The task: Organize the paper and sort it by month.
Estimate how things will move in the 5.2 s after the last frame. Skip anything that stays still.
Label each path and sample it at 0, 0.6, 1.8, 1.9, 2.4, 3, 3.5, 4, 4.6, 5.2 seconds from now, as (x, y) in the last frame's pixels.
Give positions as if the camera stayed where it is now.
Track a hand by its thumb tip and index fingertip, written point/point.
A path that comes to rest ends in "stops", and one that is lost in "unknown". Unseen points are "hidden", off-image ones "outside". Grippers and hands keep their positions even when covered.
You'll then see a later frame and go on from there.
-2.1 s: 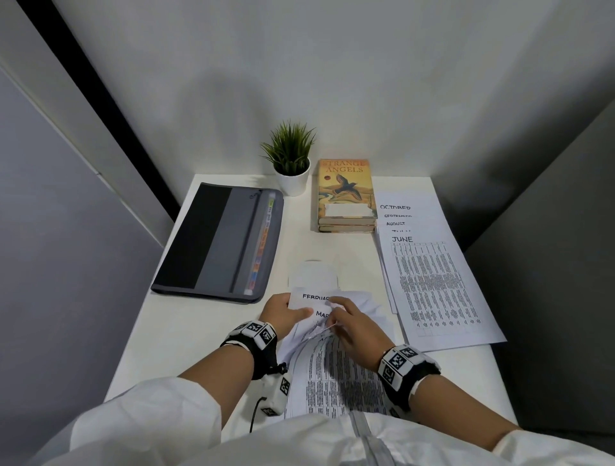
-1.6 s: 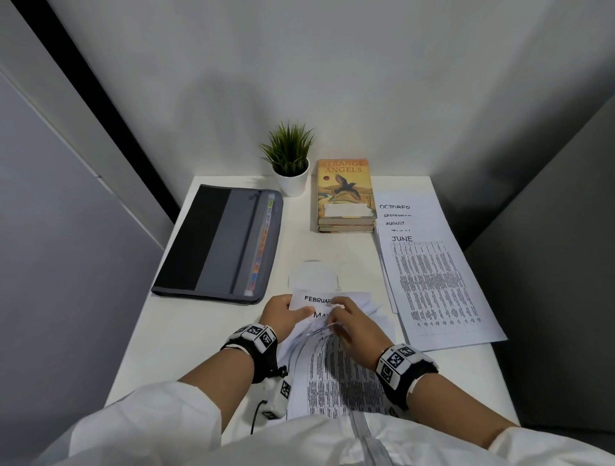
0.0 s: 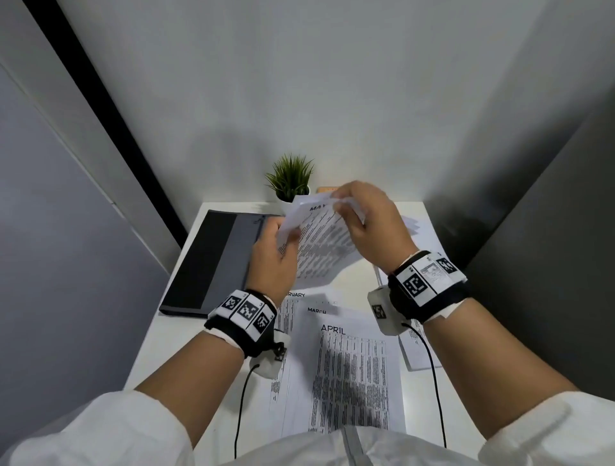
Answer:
May printed sheets: (323, 240) (351, 236) (435, 314) stops
April printed sheets: (346, 380) (346, 380) (346, 380) (346, 380) (348, 384) (347, 390) (343, 389) (342, 394) stops
left hand: (300, 228)/(296, 226) (314, 245)/(295, 232) (316, 352)/(314, 315) (315, 353)/(313, 317) (311, 339)/(312, 331) (316, 334)/(318, 337) (305, 320)/(307, 313) (311, 328)/(305, 327) (312, 334)/(296, 337) (313, 330)/(298, 336)
right hand: (339, 203)/(336, 197) (377, 244)/(375, 234) (485, 321)/(489, 321) (481, 320)/(486, 320) (363, 315)/(360, 308) (349, 348)/(348, 346) (341, 342)/(338, 346) (348, 355)/(341, 347) (347, 358)/(346, 356) (350, 358)/(346, 357)

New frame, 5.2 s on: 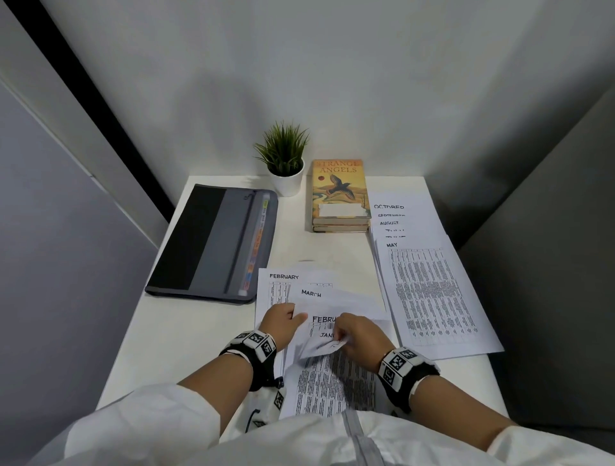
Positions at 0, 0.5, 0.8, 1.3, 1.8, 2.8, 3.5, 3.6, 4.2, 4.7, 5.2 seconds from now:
April printed sheets: (332, 379) (328, 378) (328, 378) (323, 371) (329, 366) (329, 372) (329, 372) (329, 372) (329, 361) (322, 340) (317, 218)
left hand: (306, 313)/(290, 320) (309, 313)/(298, 320) (310, 317)/(305, 318) (304, 310)/(303, 314) (313, 312)/(308, 313) (299, 307)/(290, 315) (305, 311)/(307, 321) (302, 304)/(307, 308) (300, 289)/(293, 296) (301, 263)/(301, 278) (286, 202)/(286, 201)
right hand: (344, 341)/(339, 341) (342, 337)/(335, 336) (339, 337)/(335, 336) (330, 324)/(327, 321) (330, 313)/(327, 306) (332, 328)/(330, 324) (331, 329)/(329, 324) (331, 328)/(329, 323) (335, 316)/(335, 319) (330, 276)/(331, 276) (328, 173)/(327, 163)

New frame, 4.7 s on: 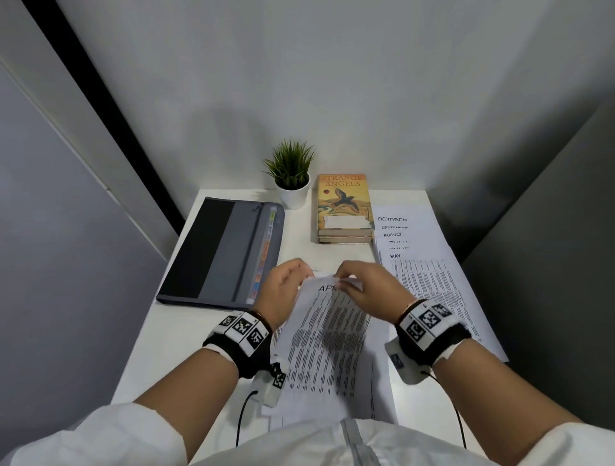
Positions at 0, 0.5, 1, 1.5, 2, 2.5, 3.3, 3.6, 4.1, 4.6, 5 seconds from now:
April printed sheets: (329, 344) (325, 225) (346, 225) (353, 264) (440, 309) (432, 318) (441, 315) stops
January printed sheets: hidden (342, 345) (342, 345) (342, 345) (340, 345) (339, 364) (340, 372) (342, 370) (341, 371) (339, 372) (336, 377)
left hand: (308, 271)/(308, 285) (295, 212)/(295, 211) (299, 222)/(289, 208) (309, 274)/(310, 270) (314, 328)/(292, 298) (306, 325)/(300, 318) (311, 317)/(319, 319) (310, 311)/(303, 298) (315, 304)/(311, 308) (313, 319)/(310, 317) (303, 312)/(305, 304)
right hand: (336, 283)/(337, 283) (335, 185)/(334, 176) (374, 223)/(376, 212) (392, 283)/(390, 287) (489, 318)/(482, 321) (451, 310)/(463, 298) (347, 314)/(348, 312) (347, 312)/(349, 310) (340, 319)/(345, 317) (337, 319)/(341, 318) (341, 327)/(341, 328)

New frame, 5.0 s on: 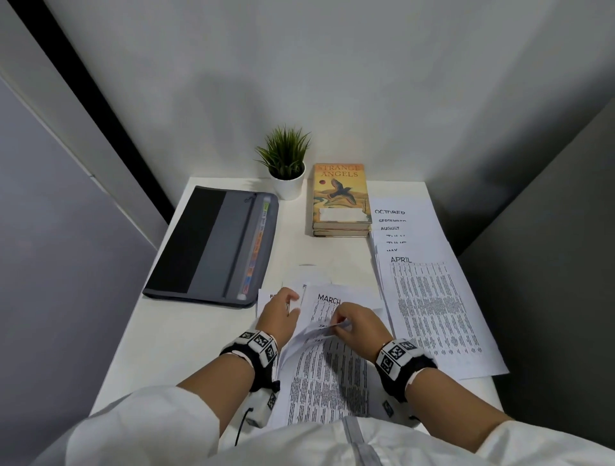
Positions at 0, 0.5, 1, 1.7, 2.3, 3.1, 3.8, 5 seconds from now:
March printed sheets: (330, 312) (324, 314) (324, 324) (320, 316) (317, 319) (312, 323) (314, 303) (323, 250)
February printed sheets: (277, 292) (277, 292) (277, 292) (301, 304) (333, 317) stops
January printed sheets: (329, 377) (330, 378) (327, 377) (327, 382) (326, 384) (330, 392) (331, 387) (335, 380)
left hand: (296, 309)/(298, 301) (304, 309)/(293, 316) (281, 295)/(273, 304) (291, 311)/(287, 301) (300, 318)/(294, 314) (289, 331)/(308, 337) (304, 288)/(297, 295) (276, 214)/(273, 203)
right hand: (335, 325)/(335, 326) (334, 326)/(337, 325) (329, 320)/(328, 319) (329, 327)/(330, 328) (337, 328)/(336, 329) (344, 337)/(347, 335) (333, 327)/(335, 325) (383, 206)/(446, 168)

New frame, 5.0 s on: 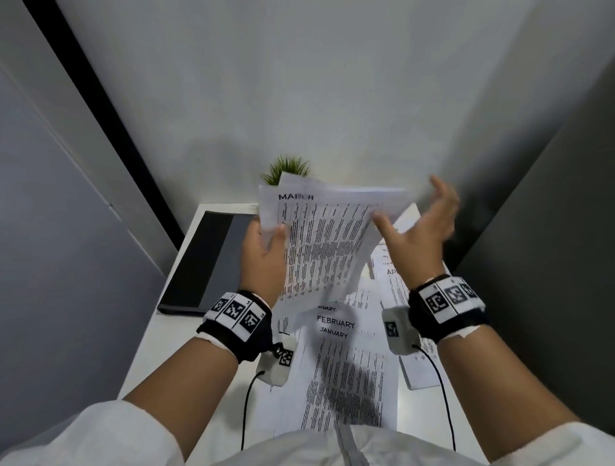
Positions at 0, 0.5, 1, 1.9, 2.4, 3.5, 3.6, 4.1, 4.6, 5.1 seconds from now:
March printed sheets: (325, 248) (352, 257) (348, 274) (429, 318) (423, 305) stops
February printed sheets: (336, 323) (336, 323) (336, 323) (336, 323) (336, 323) (336, 323) (336, 323) (336, 323) (336, 323) (330, 296)
January printed sheets: (341, 384) (341, 384) (341, 384) (341, 384) (341, 384) (331, 373) (331, 373) (331, 385) (332, 384) (331, 373)
left hand: (285, 223)/(282, 214) (308, 257)/(301, 251) (302, 282)/(299, 273) (317, 348)/(300, 308) (309, 349)/(296, 332) (308, 327)/(304, 323) (312, 329)/(304, 320) (308, 340)/(305, 324) (286, 310)/(292, 322) (286, 314)/(284, 323)
right hand: (373, 214)/(422, 181) (383, 260)/(389, 247) (367, 298)/(363, 288) (476, 326)/(473, 328) (374, 315)/(368, 311) (336, 328)/(334, 324) (334, 329)/(334, 326) (337, 348)/(336, 346) (337, 345)/(333, 348) (345, 323)/(341, 328)

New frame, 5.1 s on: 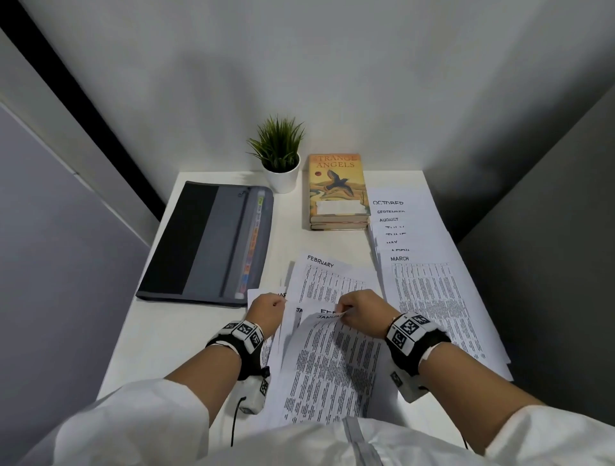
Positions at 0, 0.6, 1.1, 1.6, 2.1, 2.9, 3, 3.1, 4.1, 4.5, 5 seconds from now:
February printed sheets: (329, 285) (321, 287) (320, 308) (316, 288) (306, 238) (349, 284) (348, 277) (348, 262) (445, 333) (457, 323) (457, 323)
January printed sheets: (330, 371) (327, 372) (332, 377) (318, 369) (318, 369) (318, 369) (318, 369) (318, 369) (327, 359) (316, 319) (341, 265)
left hand: (280, 302)/(278, 314) (285, 312)/(286, 310) (253, 315)/(248, 304) (285, 249)/(285, 253) (281, 190)/(274, 186) (293, 280)/(291, 278) (290, 277)/(289, 277) (292, 265)/(291, 258) (303, 323)/(292, 309) (286, 276)/(286, 267) (290, 256)/(274, 250)
right hand: (344, 314)/(340, 319) (344, 294)/(344, 292) (349, 302)/(341, 301) (339, 269)/(339, 257) (335, 177)/(336, 173) (374, 280)/(370, 270) (373, 277)/(369, 268) (381, 263)/(376, 258) (478, 323)/(485, 316) (357, 301)/(373, 286) (361, 265)/(363, 247)

